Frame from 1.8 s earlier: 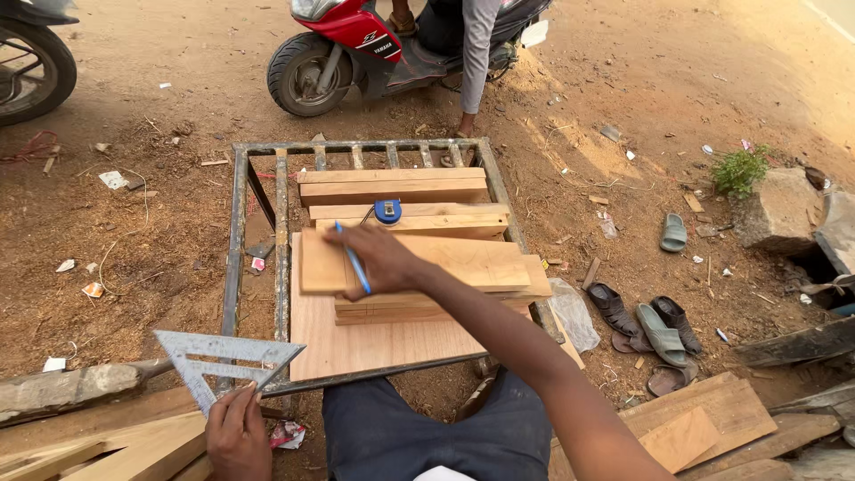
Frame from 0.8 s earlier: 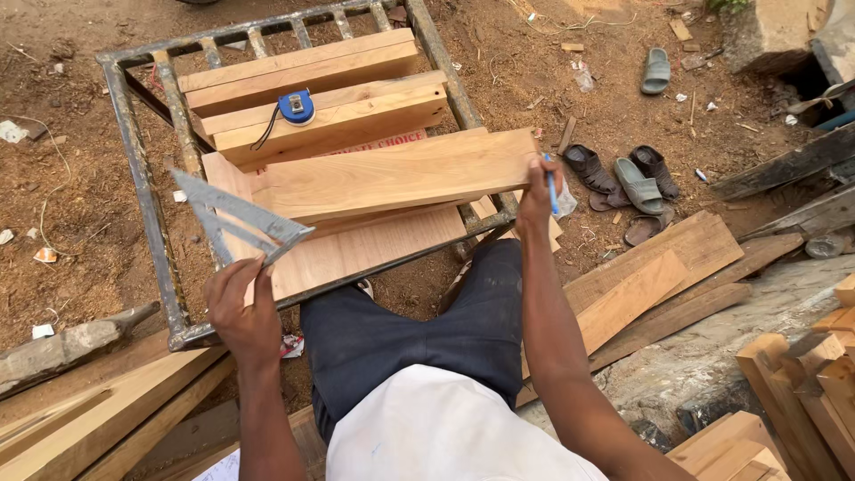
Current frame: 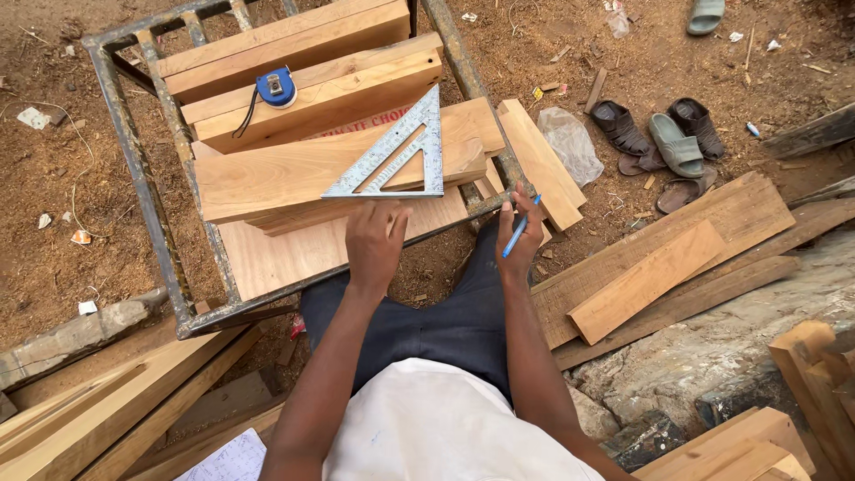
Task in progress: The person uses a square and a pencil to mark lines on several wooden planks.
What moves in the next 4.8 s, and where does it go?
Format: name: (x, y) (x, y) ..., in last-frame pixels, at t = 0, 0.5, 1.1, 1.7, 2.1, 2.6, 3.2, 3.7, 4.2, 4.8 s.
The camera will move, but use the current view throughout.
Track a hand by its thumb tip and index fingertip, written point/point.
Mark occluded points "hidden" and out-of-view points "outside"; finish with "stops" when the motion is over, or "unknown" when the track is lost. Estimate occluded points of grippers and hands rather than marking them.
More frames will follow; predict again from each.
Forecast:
metal speed square: (401, 158) (408, 137) (409, 136) (407, 131) (400, 126) (400, 125) (387, 130) (330, 170) (285, 179) (283, 178)
blue pen: (521, 227) (505, 238) (512, 237) (489, 134) (453, 104) (458, 108) (499, 182) (403, 196) (362, 188) (357, 191)
left hand: (407, 213)/(396, 205) (429, 184)/(432, 172) (429, 182)/(432, 173) (429, 176)/(435, 163) (426, 169)/(433, 158) (424, 171)/(432, 159) (408, 161)/(409, 145) (373, 223)/(370, 217) (336, 216)/(331, 202) (340, 213)/(336, 210)
right hand: (508, 204)/(515, 194) (491, 219)/(495, 210) (502, 216)/(505, 203) (465, 130)/(467, 127) (437, 108)/(438, 101) (442, 122)/(442, 114) (470, 167)/(461, 158) (388, 202)/(383, 192) (349, 205)/(346, 192) (345, 205)/(338, 192)

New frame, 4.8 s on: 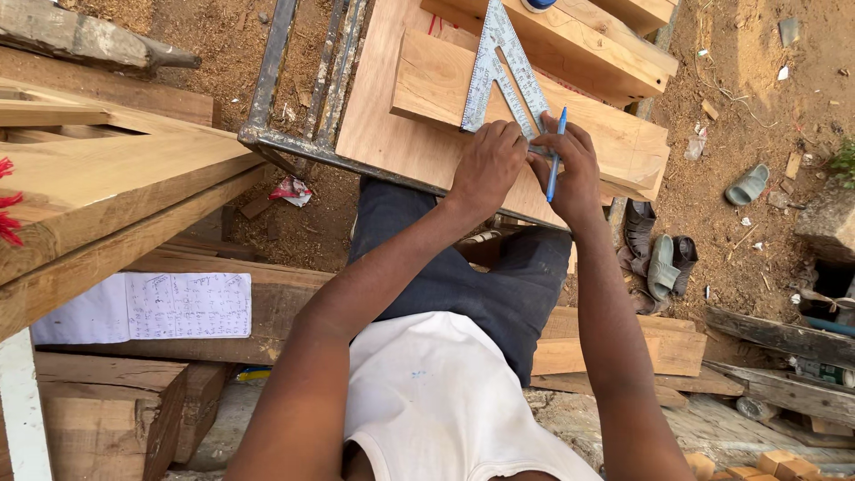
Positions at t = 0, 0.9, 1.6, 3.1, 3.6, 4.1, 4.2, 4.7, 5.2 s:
metal speed square: (500, 83) (498, 54) (506, 99) (470, 85) (468, 53) (477, 103) (477, 96) (472, 58) (473, 60)
blue pen: (556, 155) (483, 82) (507, 8) (552, 137) (443, 77) (451, 41) (463, 4) (483, 83) (477, 87)
left hand: (516, 157)/(516, 152) (509, 163)/(518, 140) (508, 165)/(518, 147) (482, 164)/(485, 154) (480, 165)/(484, 146) (480, 166)/(487, 148) (480, 168)/(488, 149) (489, 167)/(493, 155) (489, 167)/(497, 150)
right hand: (529, 156)/(538, 141) (461, 99)/(476, 108) (475, 21)/(477, 11) (526, 128)/(516, 106) (423, 90)/(435, 102) (427, 68)/(447, 67) (438, 31)/(451, 31) (452, 96)/(448, 86) (449, 102)/(443, 91)

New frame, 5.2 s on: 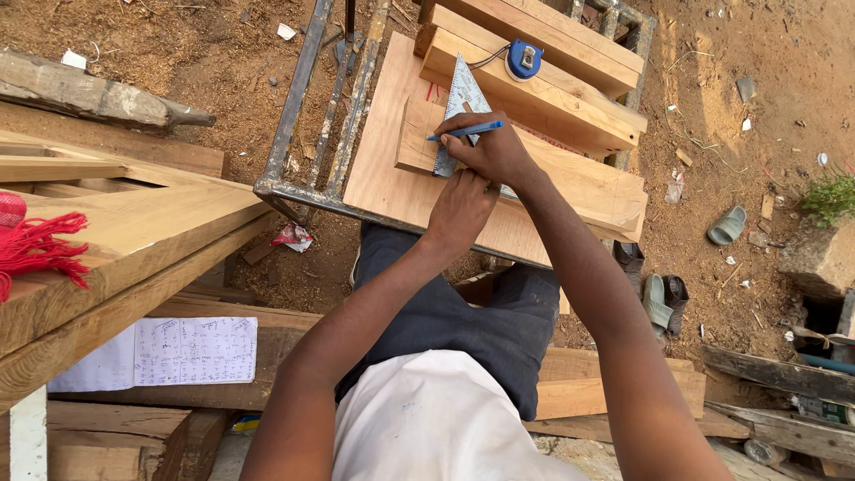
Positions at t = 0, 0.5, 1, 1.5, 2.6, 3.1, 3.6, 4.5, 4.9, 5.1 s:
metal speed square: (464, 107) (470, 132) (478, 132) (742, 260) (750, 277) (428, 218) (384, 187) (427, 187) stops
blue pen: (469, 130) (509, 124) (504, 194) (679, 337) (718, 352) (474, 265) (463, 227) (697, 386) (641, 346) (642, 329)
light wooden plank: (524, 166) (524, 166) (524, 166) (527, 169) (282, 90) (209, 101) (222, 169) (671, 329) (609, 265) (604, 246)
left hand: (482, 200)/(489, 184) (483, 200)/(493, 185) (416, 181)/(416, 170) (530, 222)/(570, 158) (269, 71)/(285, 62) (189, 96)/(206, 62) (183, 196)/(190, 137) (555, 211)/(551, 194) (451, 186)/(443, 182) (422, 140)/(410, 126)
right hand: (444, 143)/(439, 133) (476, 125)/(465, 113) (493, 194)/(499, 182) (676, 302)/(694, 312) (706, 323)/(721, 329) (472, 266)/(463, 242) (445, 224)/(434, 218) (687, 361)/(690, 369) (644, 328)/(634, 337) (656, 304)/(647, 312)

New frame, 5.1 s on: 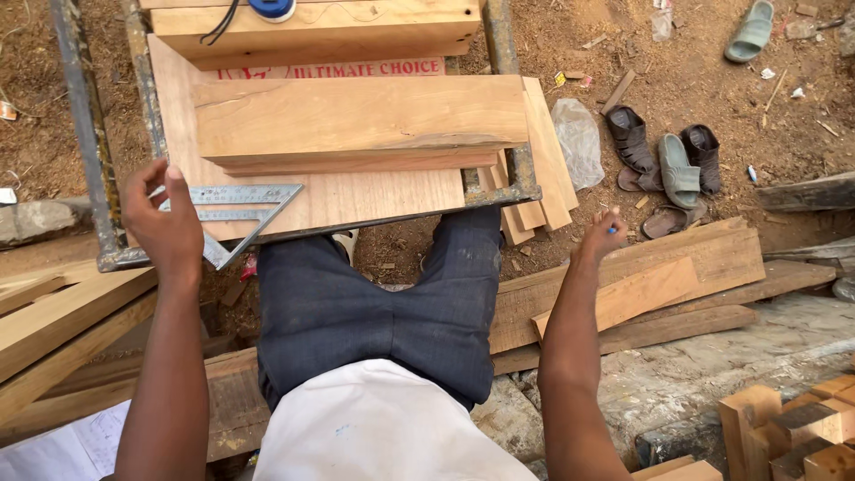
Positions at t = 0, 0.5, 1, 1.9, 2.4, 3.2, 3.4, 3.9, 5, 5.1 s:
metal speed square: (234, 214) (234, 214) (228, 200) (339, 183) (397, 114) (414, 94) (416, 93) (417, 93) (426, 97) (425, 95)
blue pen: (613, 230) (526, 128) (558, 155) (437, 287) (449, 189) (449, 230) (455, 231) (458, 232) (499, 118) (495, 120)
left hand: (177, 167)/(164, 158) (216, 126)/(216, 112) (251, 174)/(226, 156) (319, 236)/(315, 217) (379, 173)/(381, 154) (393, 148)/(406, 133) (392, 149)/(405, 133) (393, 147)/(406, 131) (407, 167)/(400, 103) (401, 160)/(393, 101)
right hand: (617, 195)/(616, 207) (505, 108)/(513, 98) (542, 129)/(562, 114) (417, 245)/(404, 211) (437, 161)/(441, 162) (443, 203)/(442, 199) (453, 205)/(449, 198) (456, 206)/(452, 197) (475, 102)/(475, 96) (471, 104)/(472, 98)

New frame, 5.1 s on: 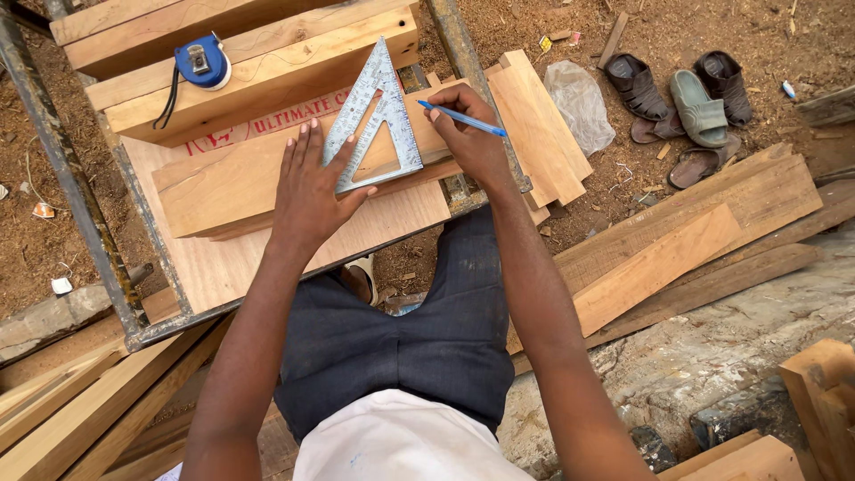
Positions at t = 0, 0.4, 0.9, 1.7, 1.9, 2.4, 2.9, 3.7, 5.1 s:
metal speed square: (374, 124) (376, 119) (376, 118) (375, 124) (377, 123) (372, 122) (416, 112) (421, 108) (401, 113)
blue pen: (464, 119) (464, 113) (461, 112) (436, 96) (448, 119) (476, 198) (537, 197) (542, 158) (529, 215)
left hand: (377, 192)/(352, 135) (372, 189)/(348, 136) (371, 188)/(347, 137) (370, 191)/(346, 139) (370, 190)/(346, 139) (370, 187)/(344, 138) (412, 175)/(390, 122) (414, 175)/(390, 124) (407, 167)/(399, 142)
right hand: (433, 111)/(433, 104) (432, 108)/(432, 102) (430, 109)/(429, 102) (409, 102)/(411, 96) (420, 124)/(420, 120) (451, 200)/(451, 196) (504, 186)/(500, 181) (509, 146)/(506, 138) (493, 208)/(489, 197)

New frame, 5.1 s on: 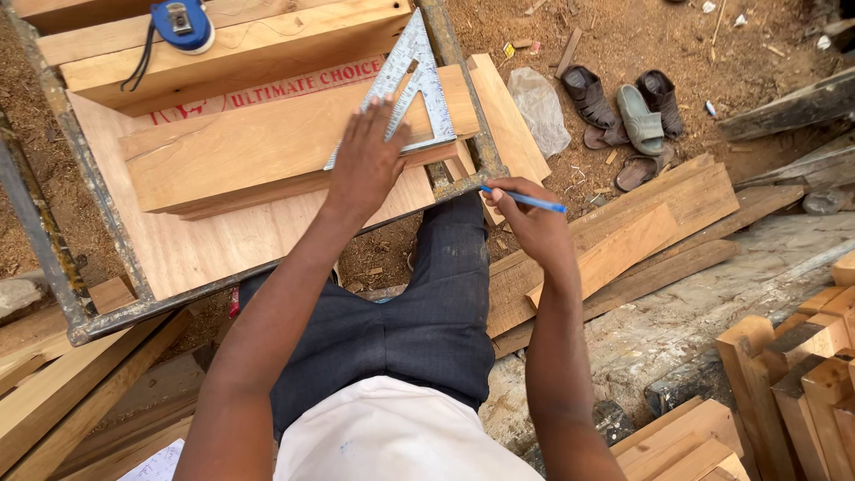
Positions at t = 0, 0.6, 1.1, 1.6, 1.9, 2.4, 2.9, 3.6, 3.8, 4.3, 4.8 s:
metal speed square: (407, 96) (270, 146) (270, 145) (254, 134) (261, 134) (265, 145) (248, 153) (238, 158) (240, 151) (221, 136) (214, 134)
blue pen: (524, 199) (383, 245) (364, 186) (356, 167) (367, 166) (369, 167) (361, 169) (352, 171) (300, 152) (205, 185) (201, 177)
light wooden plank with dark grain: (301, 139) (301, 139) (301, 139) (301, 139) (324, 130) (325, 138) (305, 147) stops
left hand: (407, 149)/(403, 124) (271, 205)/(281, 194) (329, 205)/(318, 193) (317, 187)/(317, 176) (170, 152)/(165, 144) (212, 193)/(185, 185) (308, 202)/(307, 198) (308, 200)/(308, 196) (309, 201)/(308, 195) (315, 198)/(309, 178) (313, 203)/(308, 191)
right hand: (493, 190)/(487, 181) (350, 246)/(357, 215) (344, 195)/(346, 182) (336, 176)/(338, 162) (344, 176)/(348, 162) (348, 177)/(351, 166) (339, 179)/(344, 168) (329, 175)/(329, 159) (272, 157)/(262, 155) (200, 218)/(227, 204) (198, 204)/(221, 183)

